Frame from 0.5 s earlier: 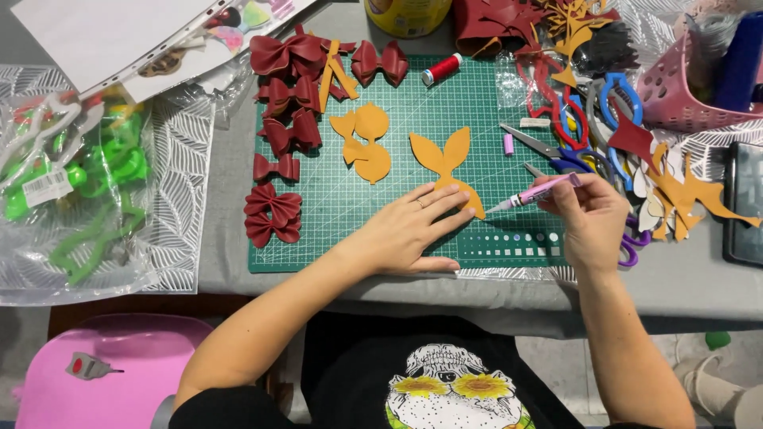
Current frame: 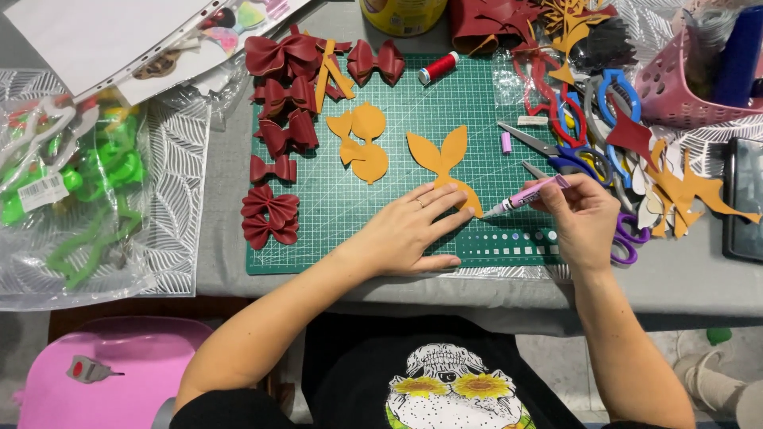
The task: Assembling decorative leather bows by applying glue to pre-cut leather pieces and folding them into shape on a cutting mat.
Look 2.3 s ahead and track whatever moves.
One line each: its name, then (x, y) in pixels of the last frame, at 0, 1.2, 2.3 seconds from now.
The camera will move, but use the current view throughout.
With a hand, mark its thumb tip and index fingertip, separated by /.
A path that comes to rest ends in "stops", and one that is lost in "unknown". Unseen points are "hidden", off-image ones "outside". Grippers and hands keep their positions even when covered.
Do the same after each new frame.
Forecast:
pink glue tube: (531, 193) (543, 175) hidden
left hand: (463, 264)/(474, 210) (440, 199)/(455, 204) (446, 248)/(448, 221)
right hand: (541, 183)/(544, 182) (572, 174)/(577, 166) (466, 212)/(470, 207)

